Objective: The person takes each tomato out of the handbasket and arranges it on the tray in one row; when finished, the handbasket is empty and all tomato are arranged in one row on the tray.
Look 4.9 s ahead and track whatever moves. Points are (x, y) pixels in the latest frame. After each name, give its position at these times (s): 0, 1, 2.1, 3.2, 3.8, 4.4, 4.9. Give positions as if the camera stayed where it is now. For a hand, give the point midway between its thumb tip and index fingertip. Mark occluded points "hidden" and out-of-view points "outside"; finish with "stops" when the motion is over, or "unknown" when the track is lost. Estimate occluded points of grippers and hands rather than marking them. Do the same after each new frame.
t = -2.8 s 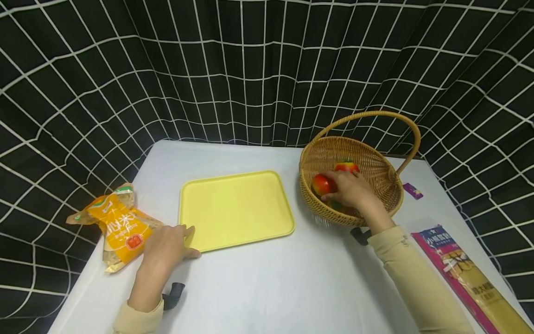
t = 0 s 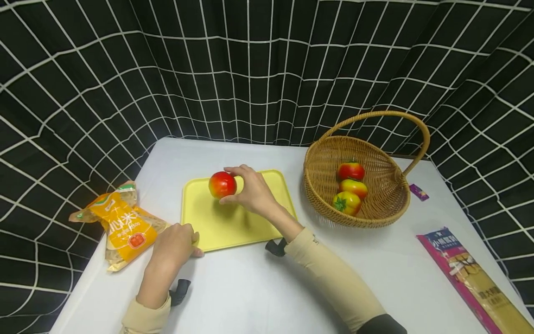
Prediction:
red tomato: (222, 185) (195, 206) stops
yellow-red tomato with green stem: (346, 203) (346, 203) (346, 203) (346, 203) (348, 203) (349, 199) (345, 182)
right hand: (227, 185) (201, 207) (308, 176) (351, 199) (350, 203) (349, 197) (347, 179)

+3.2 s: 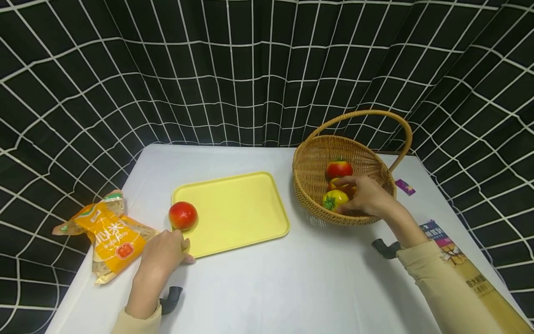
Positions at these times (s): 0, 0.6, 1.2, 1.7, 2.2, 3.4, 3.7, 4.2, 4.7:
yellow-red tomato with green stem: (335, 201) (335, 201) (335, 197) (330, 180) (300, 172) (216, 198) (214, 204) (211, 208) (213, 209)
right hand: (339, 197) (339, 201) (337, 196) (334, 178) (306, 169) (220, 195) (217, 201) (214, 204) (229, 194)

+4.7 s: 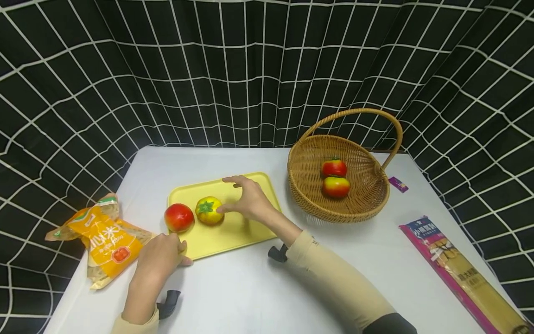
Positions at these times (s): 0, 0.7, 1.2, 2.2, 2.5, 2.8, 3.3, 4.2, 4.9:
yellow-red tomato with green stem: (335, 187) (335, 187) (335, 187) (333, 187) (333, 188) (332, 186) (327, 170) (270, 161) (236, 183)
right hand: (226, 195) (312, 159) (343, 161) (343, 185) (341, 187) (340, 183) (334, 167) (280, 161) (245, 182)

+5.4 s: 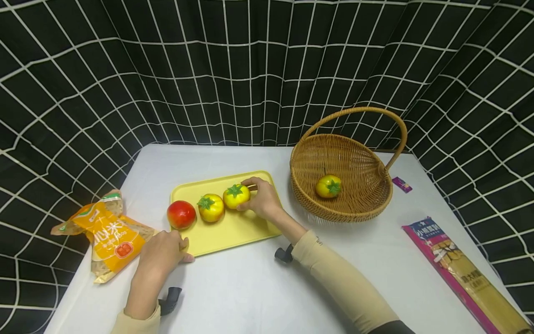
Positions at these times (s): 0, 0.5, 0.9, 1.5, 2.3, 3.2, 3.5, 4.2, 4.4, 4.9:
yellow-red tomato with green stem: (329, 186) (329, 186) (329, 186) (329, 186) (329, 186) (328, 186) (328, 184) (327, 182) (329, 177) (324, 165)
right hand: (245, 196) (243, 198) (248, 189) (285, 165) (337, 171) (333, 184) (334, 182) (333, 180) (334, 175) (330, 163)

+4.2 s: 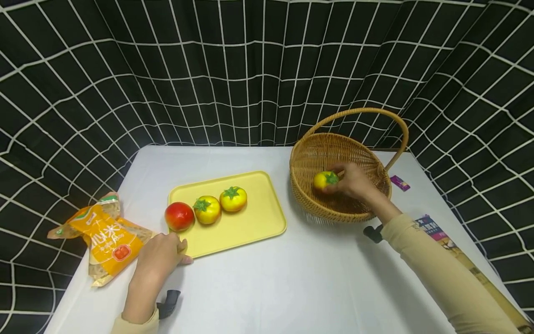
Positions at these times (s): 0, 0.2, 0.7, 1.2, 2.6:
yellow-red tomato with green stem: (325, 182) (327, 177) (322, 164) (290, 165) (260, 194)
right hand: (331, 180) (332, 175) (328, 162) (296, 163) (264, 191)

